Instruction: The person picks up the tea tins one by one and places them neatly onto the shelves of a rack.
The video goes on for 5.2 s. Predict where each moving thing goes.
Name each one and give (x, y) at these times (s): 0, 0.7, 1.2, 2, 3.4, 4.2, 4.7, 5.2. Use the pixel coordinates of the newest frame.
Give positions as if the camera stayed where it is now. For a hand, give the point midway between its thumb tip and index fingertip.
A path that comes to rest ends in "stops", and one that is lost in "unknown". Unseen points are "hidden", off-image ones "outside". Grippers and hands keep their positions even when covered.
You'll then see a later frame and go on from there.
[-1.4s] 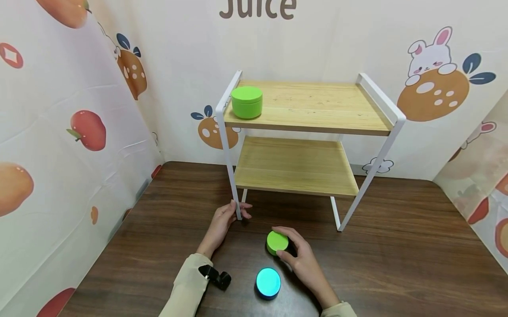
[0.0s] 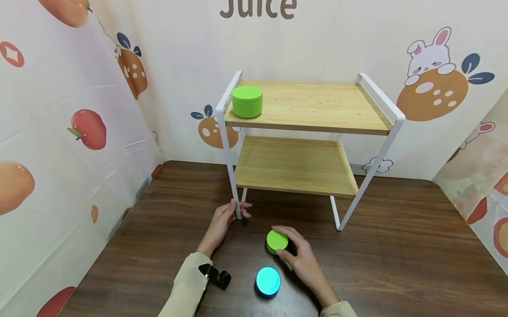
green round tea tin: (277, 242) (277, 241) (277, 242) (276, 242) (279, 236) (287, 225) (293, 210) (297, 199)
right hand: (273, 240) (273, 240) (273, 240) (273, 240) (276, 235) (286, 222) (292, 207) (296, 196)

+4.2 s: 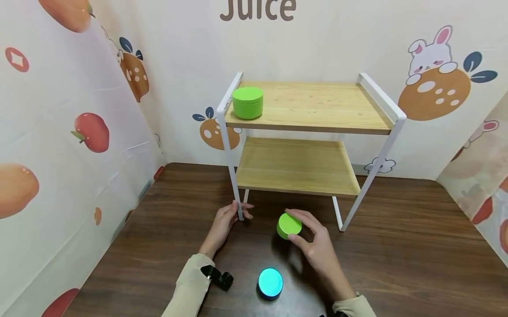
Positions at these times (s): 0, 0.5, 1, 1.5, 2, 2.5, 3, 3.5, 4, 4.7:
green round tea tin: (289, 226) (295, 211) (298, 200) (304, 197) (306, 192) (302, 177) (310, 158) (319, 145) (316, 121) (302, 104)
right hand: (287, 223) (294, 208) (298, 196) (306, 193) (306, 189) (301, 174) (309, 154) (320, 138) (316, 114) (300, 96)

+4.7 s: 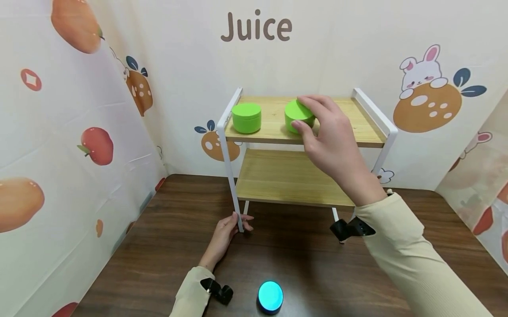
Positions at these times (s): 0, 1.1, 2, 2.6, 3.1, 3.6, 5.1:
right hand: (296, 110) (306, 147) (283, 256) (276, 277) (271, 284) (270, 285) (268, 296)

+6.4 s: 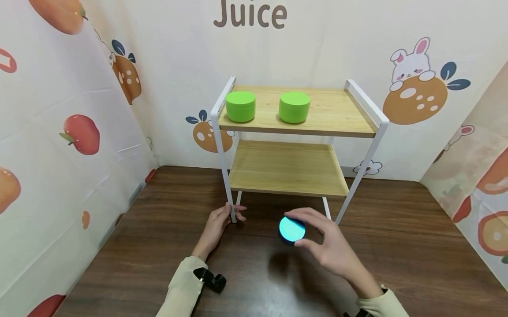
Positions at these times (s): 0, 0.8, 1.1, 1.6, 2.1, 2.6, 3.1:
blue metallic round tea tin: (291, 230) (314, 181) (326, 159) (344, 114) (348, 109) (346, 113) (345, 114)
right hand: (289, 230) (315, 179) (326, 156) (345, 107) (347, 100) (348, 101) unknown

